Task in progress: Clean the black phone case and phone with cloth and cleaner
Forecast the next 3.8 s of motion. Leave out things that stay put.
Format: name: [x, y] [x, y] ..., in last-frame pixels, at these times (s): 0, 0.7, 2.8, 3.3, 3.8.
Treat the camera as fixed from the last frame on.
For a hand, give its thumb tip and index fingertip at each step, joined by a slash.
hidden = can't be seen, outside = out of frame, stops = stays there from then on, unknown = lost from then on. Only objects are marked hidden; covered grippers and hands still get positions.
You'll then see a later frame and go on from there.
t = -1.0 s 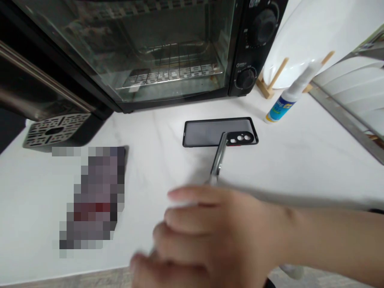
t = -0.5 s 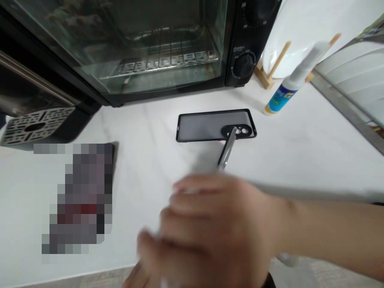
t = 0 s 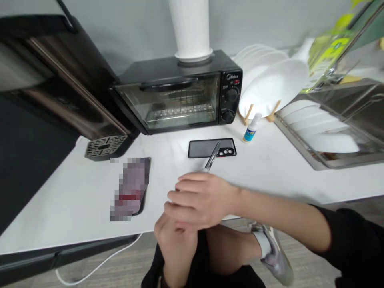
black smartphone: hidden [193, 155] [201, 175] [211, 166] [209, 164]
light gray cleaning cloth: hidden [200, 141] [206, 153] [209, 155] [199, 155]
right hand: [170, 234]/[168, 213] [206, 112]/[201, 134] [191, 180]/[178, 159] [185, 192]/[178, 173] [185, 181]/[187, 172]

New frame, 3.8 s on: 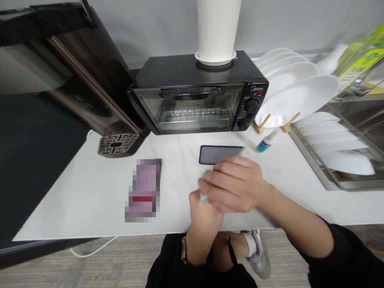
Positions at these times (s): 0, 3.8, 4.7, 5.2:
black smartphone: [222, 174] [225, 180] [232, 182] [228, 195]
light gray cleaning cloth: [221, 176] [234, 182] [231, 190] [259, 188]
left hand: [219, 190]/[225, 200] [221, 193]/[219, 207] [223, 190]/[226, 197] [220, 204]/[222, 202]
right hand: [210, 205]/[207, 190] [225, 211]/[212, 190] [229, 185]/[235, 188] [235, 188]/[232, 193]

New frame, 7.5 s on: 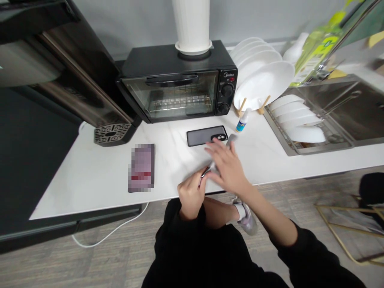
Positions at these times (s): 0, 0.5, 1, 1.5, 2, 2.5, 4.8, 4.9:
black smartphone: [215, 161] [219, 157] [218, 157] [216, 158] [213, 158] [212, 166] [211, 146] [208, 149]
light gray cleaning cloth: [224, 152] [224, 152] [210, 167] [230, 141] [227, 146] [223, 150] [193, 151] [201, 142]
left hand: [205, 175]/[206, 170] [207, 174]/[207, 170] [206, 177]/[209, 173] [207, 176]/[207, 170] [206, 176]/[206, 174] [204, 176]/[206, 171] [203, 157]/[207, 159] [201, 157]/[206, 159]
right hand: [202, 182]/[201, 153] [206, 177]/[207, 146] [201, 190]/[197, 157] [206, 168]/[206, 150] [195, 197]/[190, 167] [198, 178]/[195, 158] [194, 162]/[186, 150] [199, 147]/[193, 143]

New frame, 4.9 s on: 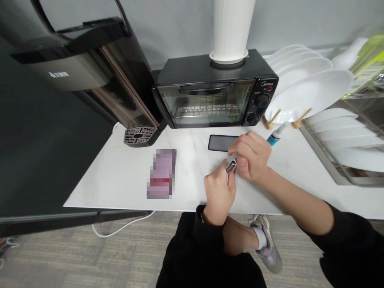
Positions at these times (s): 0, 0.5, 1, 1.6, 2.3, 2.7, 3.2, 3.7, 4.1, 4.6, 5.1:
black smartphone: [233, 163] [236, 159] [234, 152] [231, 161] [232, 162] [231, 166] [230, 169] [233, 170] [233, 170] [243, 167] [245, 185]
light gray cleaning cloth: [235, 158] [220, 166] [217, 171] [234, 153] [228, 165] [229, 167] [233, 159] [224, 165] [240, 162] [240, 173] [253, 178]
left hand: [225, 171]/[230, 174] [225, 171]/[231, 177] [226, 171]/[232, 174] [226, 171]/[230, 168] [227, 173]/[234, 174] [227, 173]/[232, 182] [226, 173]/[231, 176] [224, 175]/[228, 182] [234, 172]/[236, 173] [232, 175]/[235, 180] [238, 190]/[246, 182]
right hand: [234, 165]/[223, 157] [223, 168]/[219, 166] [224, 176]/[214, 168] [237, 156]/[228, 151] [231, 161]/[227, 157] [229, 161]/[224, 156] [242, 155]/[227, 150] [224, 165]/[230, 166] [245, 151]/[253, 165] [239, 159]/[240, 167] [249, 177]/[243, 172]

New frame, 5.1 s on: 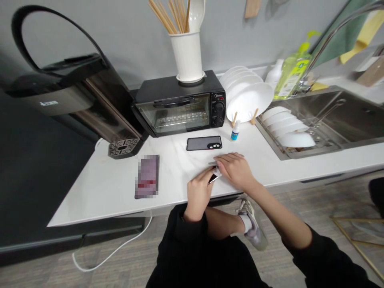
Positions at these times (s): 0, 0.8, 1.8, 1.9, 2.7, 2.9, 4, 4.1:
black smartphone: [216, 173] [221, 169] [217, 172] [216, 172] [217, 173] [223, 170] [223, 169] [224, 167]
light gray cleaning cloth: [220, 166] [220, 174] [223, 171] [231, 163] [228, 165] [213, 172] stops
left hand: [211, 178]/[217, 171] [209, 186]/[202, 161] [211, 185]/[199, 159] [213, 186]/[200, 159] [212, 186]/[195, 159] [209, 187]/[194, 160] [211, 185]/[197, 159] [211, 185]/[197, 159]
right hand: [216, 165]/[213, 163] [219, 188]/[210, 176] [217, 185]/[213, 171] [217, 180]/[218, 162] [220, 180]/[217, 167] [206, 198]/[206, 174] [211, 193]/[208, 168] [212, 190]/[209, 169]

